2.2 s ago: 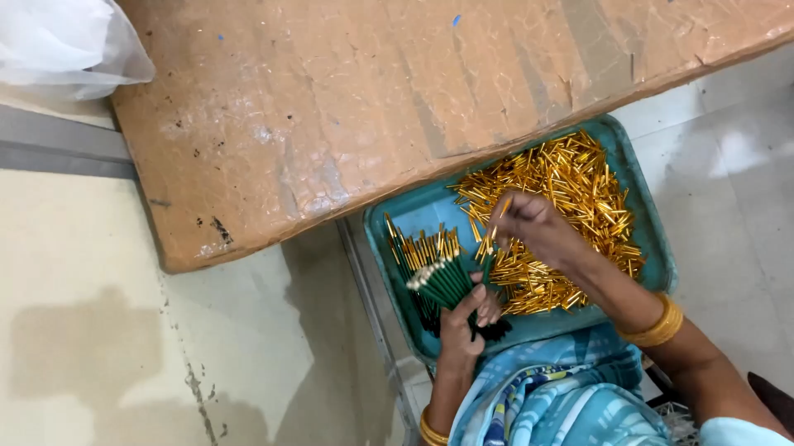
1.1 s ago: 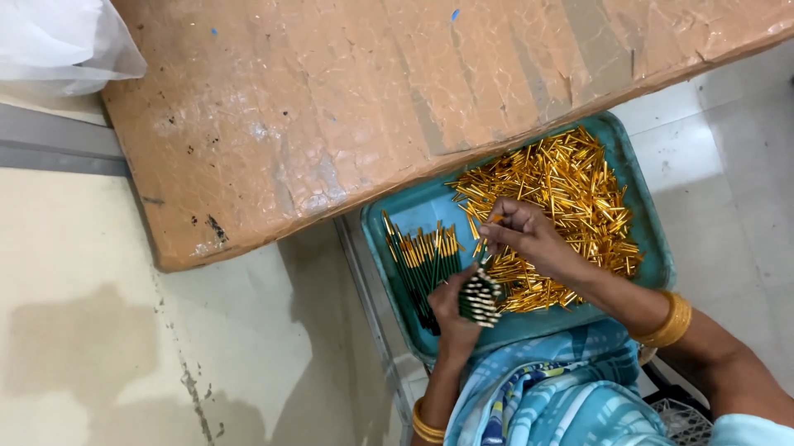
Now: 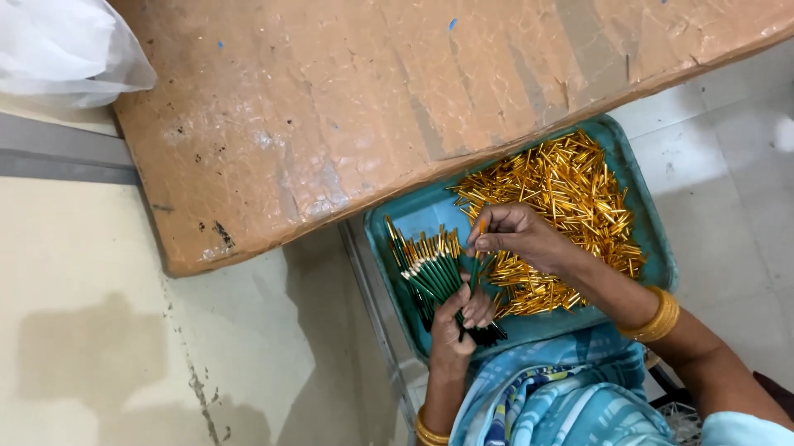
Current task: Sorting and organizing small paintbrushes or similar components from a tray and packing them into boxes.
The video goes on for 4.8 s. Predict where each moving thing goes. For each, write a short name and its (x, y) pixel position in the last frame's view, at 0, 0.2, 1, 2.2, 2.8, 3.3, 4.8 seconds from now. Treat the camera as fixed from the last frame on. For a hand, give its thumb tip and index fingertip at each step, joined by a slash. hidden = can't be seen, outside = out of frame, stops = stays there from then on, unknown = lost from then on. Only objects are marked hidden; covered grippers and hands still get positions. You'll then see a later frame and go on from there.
bundle of green brush handles: (444, 286) (443, 288) (475, 303) (431, 294) (439, 278) (446, 271) (451, 284)
green paintbrush with gold tip: (475, 265) (478, 267) (481, 261) (459, 286) outside stops
left hand: (461, 290)/(467, 278) (468, 288)/(471, 277) (486, 289)/(476, 273) (448, 297)/(453, 289) (462, 272)/(459, 265) (472, 271)/(470, 265) (467, 286)/(458, 287)
right hand: (481, 241)/(476, 241) (479, 242)/(482, 245) (480, 228)/(486, 235) (469, 282)/(465, 276) (257, 111)/(239, 103) (487, 224)/(479, 209) (458, 252)/(458, 235)

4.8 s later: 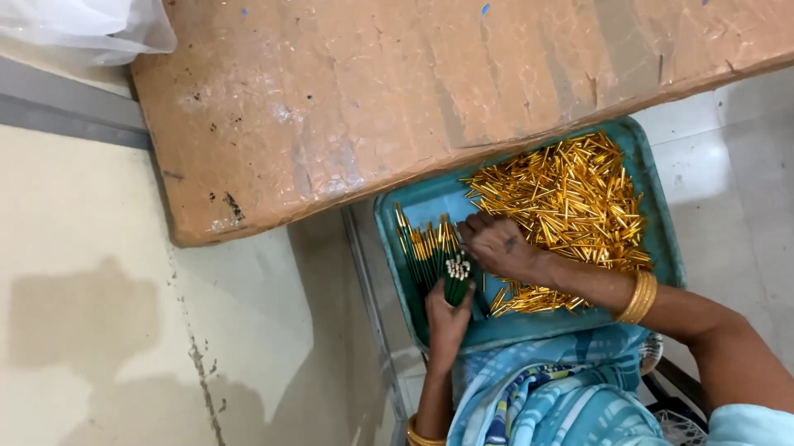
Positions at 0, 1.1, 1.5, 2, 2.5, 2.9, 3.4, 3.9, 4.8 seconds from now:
bundle of green brush handles: (455, 281) (397, 284) (436, 272) (443, 271) (471, 295) (432, 287) (427, 284) (441, 281) (443, 281)
green paintbrush with gold tip: hidden hidden (471, 251) (485, 254) (484, 266) (473, 262) hidden hidden hidden
green paintbrush with gold tip: hidden hidden hidden hidden hidden hidden (454, 259) (480, 267) (467, 267)
left hand: (472, 285)/(462, 284) (424, 275)/(414, 265) (460, 275)/(465, 264) (473, 277)/(474, 268) (471, 301)/(468, 276) (454, 290)/(453, 287) (454, 283)/(450, 272) (467, 289)/(469, 281) (445, 285)/(434, 267)
right hand: (465, 249)/(466, 232) (447, 222)/(449, 209) (496, 212)/(489, 215) (505, 217)/(503, 221) (493, 241)/(494, 247) (474, 205)/(476, 192) (481, 218)/(477, 217) (492, 231)/(492, 238) (489, 246)/(467, 236)

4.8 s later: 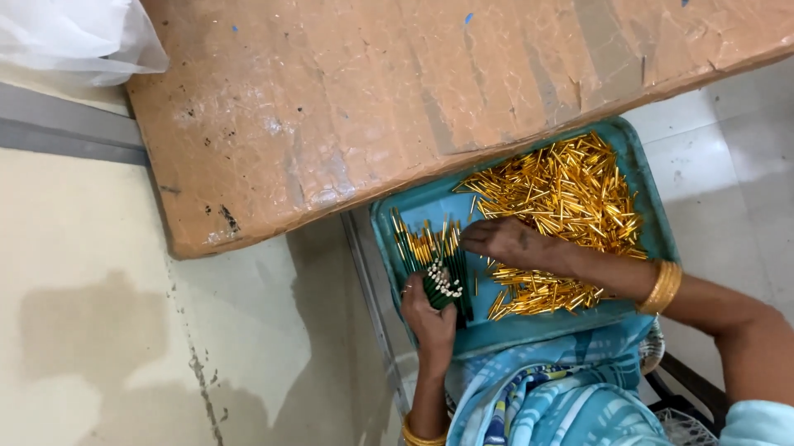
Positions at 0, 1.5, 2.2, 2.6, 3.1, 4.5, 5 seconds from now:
bundle of green brush handles: (440, 287) (462, 295) (429, 280) (432, 277) (451, 291) (449, 301) (423, 283)
green paintbrush with gold tip: hidden hidden (446, 259) (468, 259) (457, 256) (462, 264) hidden
left hand: (443, 291)/(431, 274) (465, 294)/(457, 283) (454, 281)/(453, 273) (457, 281)/(457, 275) (460, 282)/(447, 276) (459, 294)/(447, 287) (449, 285)/(446, 269)
right hand: (487, 252)/(464, 243) (472, 238)/(479, 244) (470, 213)/(470, 213) (483, 224)/(480, 230) (464, 229)/(461, 236) (454, 231)/(459, 220) (464, 217)/(465, 218)

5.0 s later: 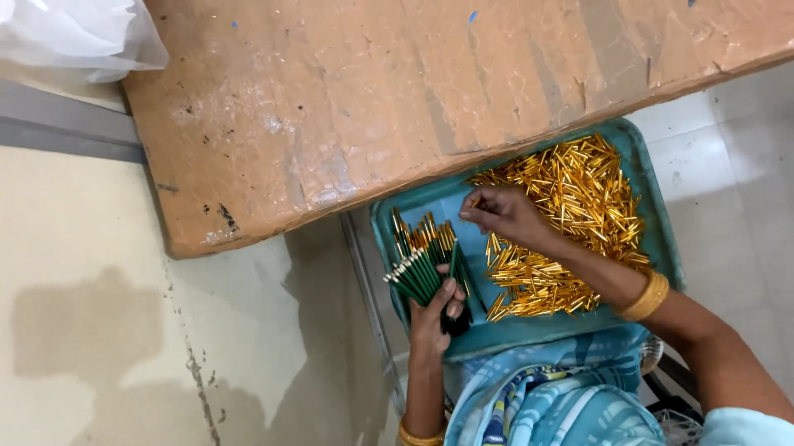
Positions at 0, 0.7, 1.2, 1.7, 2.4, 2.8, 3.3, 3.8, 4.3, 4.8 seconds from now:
bundle of green brush handles: (423, 281) (429, 284) (440, 298) (427, 286) (465, 302) (432, 297) (425, 288) (445, 286) (388, 297) (381, 297)
green paintbrush with gold tip: (453, 260) (468, 261) (476, 275) hidden hidden hidden hidden hidden hidden hidden
green paintbrush with gold tip: hidden hidden hidden (462, 265) (473, 264) (486, 280) hidden hidden hidden hidden
green paintbrush with gold tip: hidden hidden hidden hidden hidden hidden (464, 265) (453, 251) hidden hidden
left hand: (450, 284)/(446, 267) (460, 280)/(459, 272) (459, 302)/(458, 294) (455, 289)/(455, 277) (469, 299)/(464, 275) (451, 299)/(449, 290) (455, 288)/(457, 274) (451, 285)/(440, 269) (410, 285)/(412, 277) (405, 284)/(407, 275)
right hand: (465, 215)/(466, 216) (476, 231)/(477, 238) (486, 229)/(482, 216) (482, 216)/(482, 217) (481, 236)/(484, 241) (465, 222)/(453, 209) (478, 230)/(476, 232) (465, 231)/(459, 232) (482, 294)/(477, 290) (485, 294)/(481, 284)

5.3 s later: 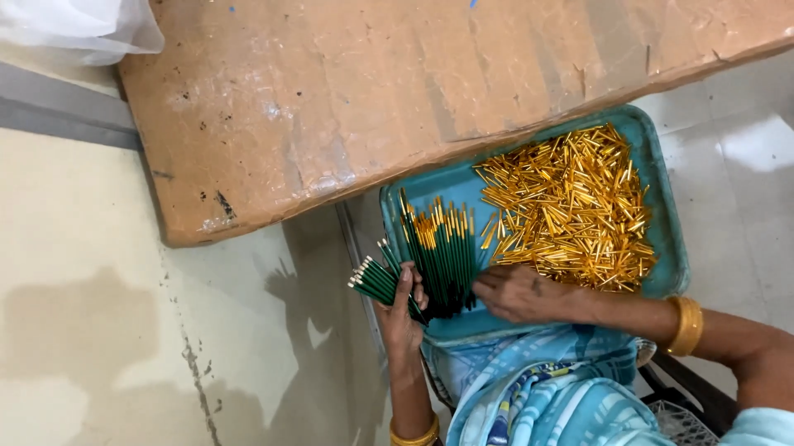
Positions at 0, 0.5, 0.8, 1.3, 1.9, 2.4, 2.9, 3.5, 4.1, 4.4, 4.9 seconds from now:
bundle of green brush handles: (382, 284) (426, 274) (436, 270) (435, 271) (460, 281) (444, 279) (451, 276) (425, 271) (436, 268) (444, 283) (429, 274)
green paintbrush with gold tip: hidden (442, 251) (479, 253) (476, 256) hidden hidden hidden hidden hidden hidden hidden
green paintbrush with gold tip: hidden hidden hidden hidden hidden hidden hidden (445, 252) (474, 251) (464, 257) hidden
left hand: (406, 273)/(408, 264) (453, 272)/(451, 253) (464, 274)/(465, 262) (463, 276)/(466, 266) (480, 286)/(481, 285) (465, 280)/(470, 281) (475, 279)/(478, 273) (451, 269)/(442, 252) (464, 270)/(465, 263) (460, 278)/(454, 279) (455, 274)/(452, 262)
right hand: (490, 300)/(490, 292) (492, 238)/(489, 236) (500, 210)/(496, 216) (492, 227)/(491, 231) (487, 254)/(475, 241) (483, 245)/(473, 237) (482, 235)/(477, 224) (486, 205)/(484, 202) (485, 220)/(486, 224) (460, 216)/(473, 210) (471, 207)/(473, 205)

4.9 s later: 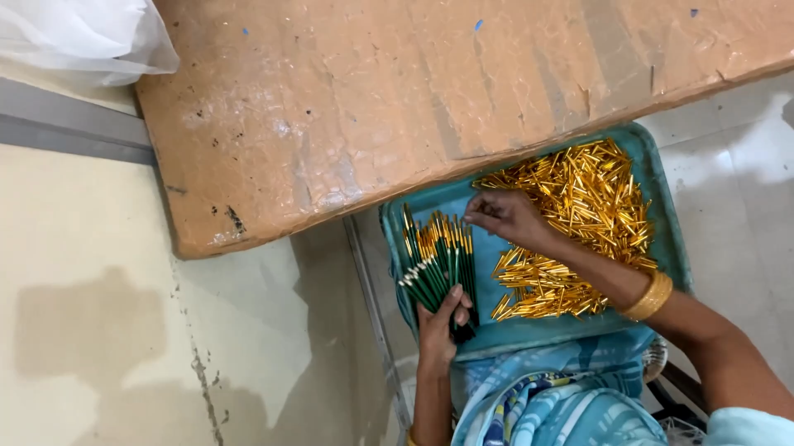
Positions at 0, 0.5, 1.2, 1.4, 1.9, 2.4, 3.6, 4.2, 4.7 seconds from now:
bundle of green brush handles: (431, 287) (430, 288) (440, 297) (437, 297) (431, 286) (452, 296) (438, 284) (444, 297) (429, 284)
green paintbrush with gold tip: (457, 265) (469, 267) (482, 271) (482, 271) hidden hidden hidden hidden hidden
left hand: (456, 288)/(453, 275) (460, 289)/(462, 278) (459, 294)/(460, 301) (457, 298)/(446, 286) (456, 289)/(461, 278) (468, 292)/(467, 281) (468, 290)/(469, 277) (462, 299)/(460, 287) (458, 288)/(457, 273)
right hand: (470, 220)/(472, 218) (484, 226)/(482, 234) (472, 211)/(477, 193) (470, 210)/(461, 199) (478, 228)/(473, 235) (477, 247)/(479, 255) (488, 230)/(487, 238) (494, 216)/(490, 201) (479, 218)/(479, 219)

